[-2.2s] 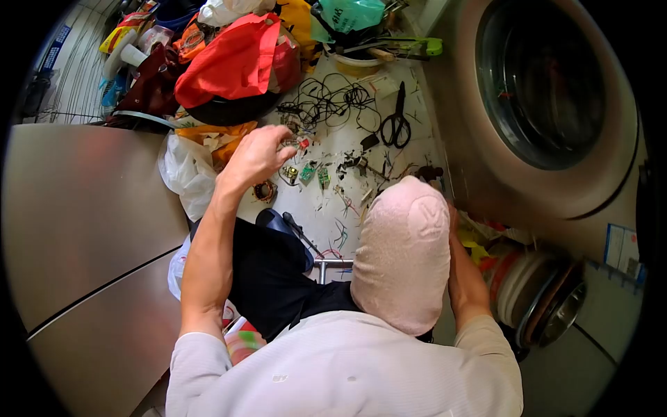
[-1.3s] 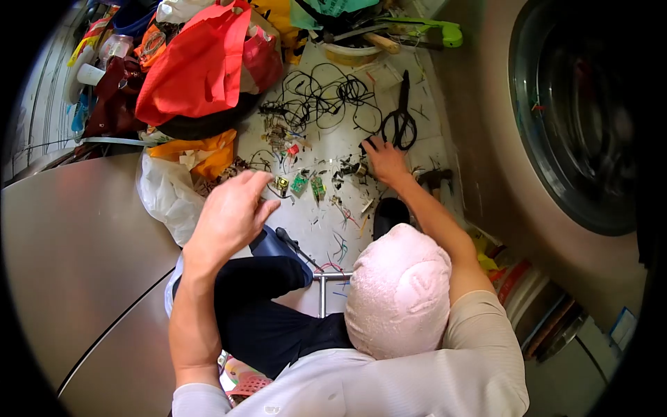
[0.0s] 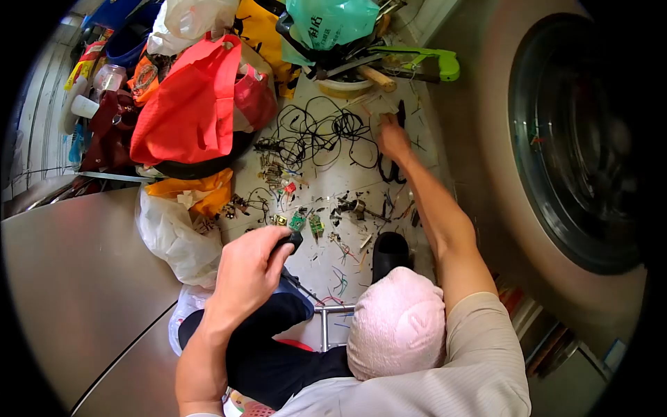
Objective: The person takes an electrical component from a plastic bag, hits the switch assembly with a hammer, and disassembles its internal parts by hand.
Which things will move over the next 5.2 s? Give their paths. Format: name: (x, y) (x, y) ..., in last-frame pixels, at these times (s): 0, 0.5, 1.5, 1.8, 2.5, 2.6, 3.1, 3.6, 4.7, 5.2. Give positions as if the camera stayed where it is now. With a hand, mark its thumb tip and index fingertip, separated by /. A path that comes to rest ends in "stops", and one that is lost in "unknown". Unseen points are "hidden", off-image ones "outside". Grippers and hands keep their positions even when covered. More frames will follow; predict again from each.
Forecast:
small black plastic piece: (291, 241) (283, 276) (200, 326) (184, 335) (205, 297) hidden hidden hidden (173, 243) (153, 254)
white square switch plate: (379, 108) (378, 134) (210, 260) (230, 241) (269, 237) (265, 245) (114, 259) (137, 231) hidden hidden
left hand: (289, 248)/(287, 234) (289, 252)/(296, 238) (200, 278)/(219, 258) (192, 239)/(225, 242) (218, 228)/(245, 230) (227, 246)/(248, 240) (116, 256)/(122, 253) (144, 229)/(148, 230) (167, 246)/(172, 251) (155, 269)/(157, 272)
right hand: (378, 133)/(380, 121) (388, 153)/(388, 153) (267, 297)/(254, 304) (278, 269)/(276, 267) (301, 227)/(289, 237) (294, 227)/(283, 235) (258, 268)/(271, 270) (289, 271)/(298, 264) (315, 279)/(315, 266) (311, 275)/(313, 265)

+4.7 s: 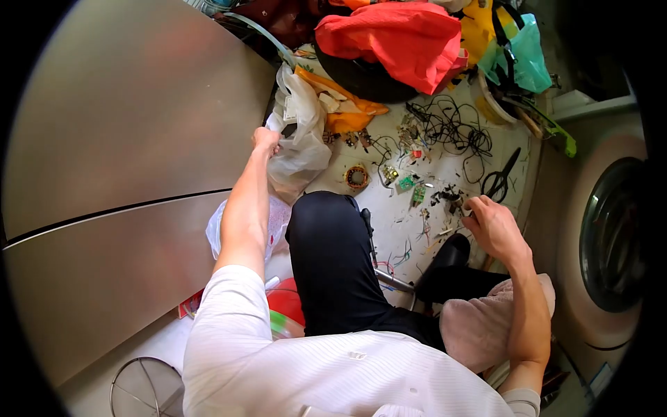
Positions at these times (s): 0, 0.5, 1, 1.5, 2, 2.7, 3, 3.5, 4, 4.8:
small black plastic piece: (288, 130) (281, 122) (281, 122) (281, 122) (281, 122) (305, 100) (301, 103) hidden hidden hidden
white plastic bag: (298, 138) (288, 138) (294, 137) (289, 138) (283, 143) (295, 142) (299, 146) (294, 139) (272, 142) (236, 110)
left hand: (275, 130)/(275, 138) (254, 141)/(252, 145) (290, 123)/(284, 121) (333, 150)/(331, 148) (317, 147)/(317, 143) (307, 124)/(301, 127) (302, 118)/(302, 127) (252, 120)/(258, 126) (198, 161)/(205, 169) (140, 154)/(146, 154)
right hand: (469, 220)/(472, 211) (465, 216)/(469, 210) (455, 210)/(459, 201) (336, 133)/(337, 123) (297, 127)/(294, 110) (319, 106)/(326, 100) (315, 110)/(315, 110) (281, 125)/(292, 117) (297, 111)/(301, 113) (228, 64)/(234, 51)

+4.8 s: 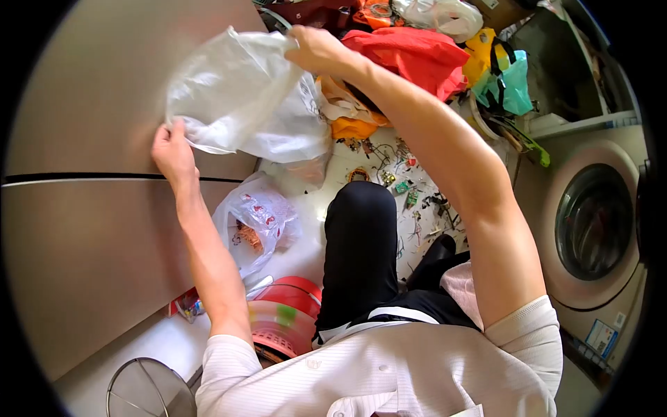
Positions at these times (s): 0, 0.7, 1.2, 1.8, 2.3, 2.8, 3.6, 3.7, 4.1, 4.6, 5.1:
white plastic bag: (253, 102) (271, 114) (268, 147) stops
tangled black cable: (441, 142) (441, 142) (441, 142) (449, 142) (450, 143) (526, 154) (473, 161) stops
black switch assembly with white buttons: hidden hidden hidden hidden (421, 125) (421, 125) (418, 125) (418, 125) (457, 135) (500, 184) (479, 165)
left hand: (171, 118)/(177, 120) (250, 80)/(221, 67) (445, 78)/(429, 57) (401, 106)/(396, 90) (425, 135)/(418, 119) (436, 117)/(424, 105) (416, 133)/(412, 115) (421, 134)/(417, 116) (446, 153)/(439, 132) (487, 178)/(485, 170) (464, 164)/(464, 161)
right hand: (289, 50)/(291, 40) (500, 173)/(499, 169) (474, 214)/(472, 211) (423, 125)/(424, 122) (448, 131)/(448, 130) (544, 147)/(542, 144) (418, 130)/(419, 128) (421, 131)/(422, 128) (456, 143)/(454, 146) (497, 194)/(483, 190) (486, 188)/(479, 190)

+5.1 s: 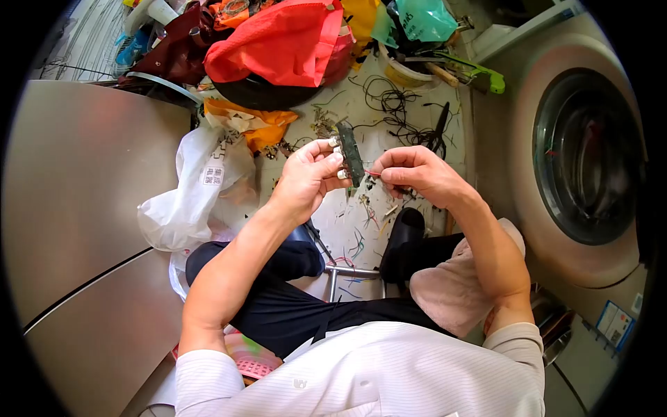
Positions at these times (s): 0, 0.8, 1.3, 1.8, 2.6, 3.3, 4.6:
black switch assembly with white buttons: (349, 153) (347, 164) (364, 168) (372, 169) (392, 164) (385, 155) (374, 162)
left hand: (340, 154)/(346, 147) (344, 163)/(352, 144) (364, 166)/(372, 147) (372, 168)/(380, 159) (369, 164)/(383, 155) (369, 167)/(368, 158) (369, 162)/(371, 168)
right hand: (382, 175)/(377, 179) (391, 182)/(380, 183) (377, 177)/(377, 171) (382, 180)/(386, 171) (403, 152)/(400, 149) (400, 154)/(396, 166) (386, 161)/(387, 174)

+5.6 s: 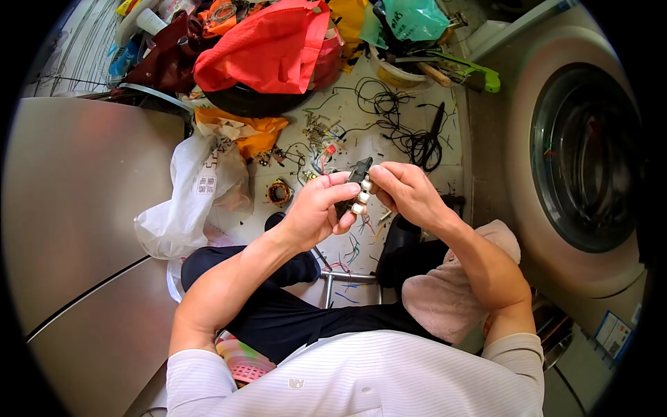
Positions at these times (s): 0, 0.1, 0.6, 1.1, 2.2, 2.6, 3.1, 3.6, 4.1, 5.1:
black switch assembly with white buttons: (355, 183) (355, 183) (360, 184) (358, 181) (365, 168) (361, 168) (365, 176) (358, 173) (359, 168) (358, 165)
left hand: (354, 184)/(365, 187) (355, 188)/(367, 187) (368, 212)/(370, 179) (362, 206)/(368, 172) (353, 188)/(353, 162) (354, 190)/(345, 158) (358, 193)/(347, 159) (354, 191)/(353, 162) (350, 173)/(357, 167) (354, 174)/(357, 175)
right hand: (373, 169)/(380, 196) (374, 169)/(381, 195) (377, 172)/(379, 195) (377, 177)/(373, 180) (387, 164)/(385, 183) (380, 166)/(376, 183) (370, 174)/(361, 186) (370, 171)/(361, 185) (378, 167)/(375, 181) (380, 158)/(380, 181)

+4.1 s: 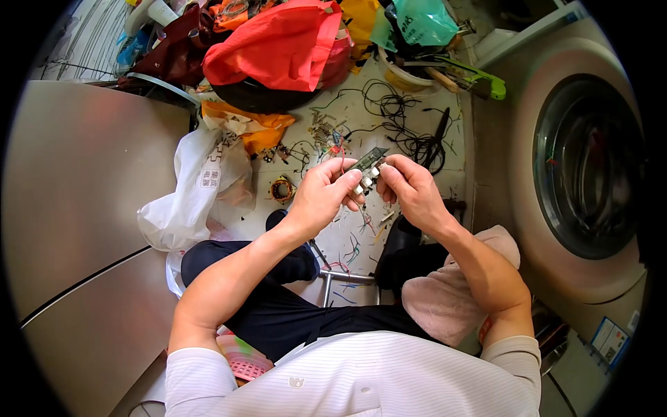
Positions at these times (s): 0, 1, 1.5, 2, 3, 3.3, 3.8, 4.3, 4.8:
black switch assembly with white buttons: (366, 167) (365, 164) (366, 161) (372, 153) (379, 152) (373, 144) (371, 149) (370, 150) (378, 155)
left hand: (357, 171)/(364, 166) (361, 172)/(364, 174) (363, 170)/(364, 173) (362, 168)/(370, 162) (359, 168)/(377, 156) (353, 159)/(365, 149) (360, 174)/(360, 153) (358, 169)/(371, 153) (356, 166)/(367, 157)
right hand: (385, 167)/(381, 180) (387, 158)/(386, 181) (380, 158)/(384, 183) (378, 163)/(380, 182) (378, 174)/(367, 169) (377, 165)/(365, 157) (380, 159)/(370, 165) (378, 165)/(372, 159) (379, 177)/(393, 122)

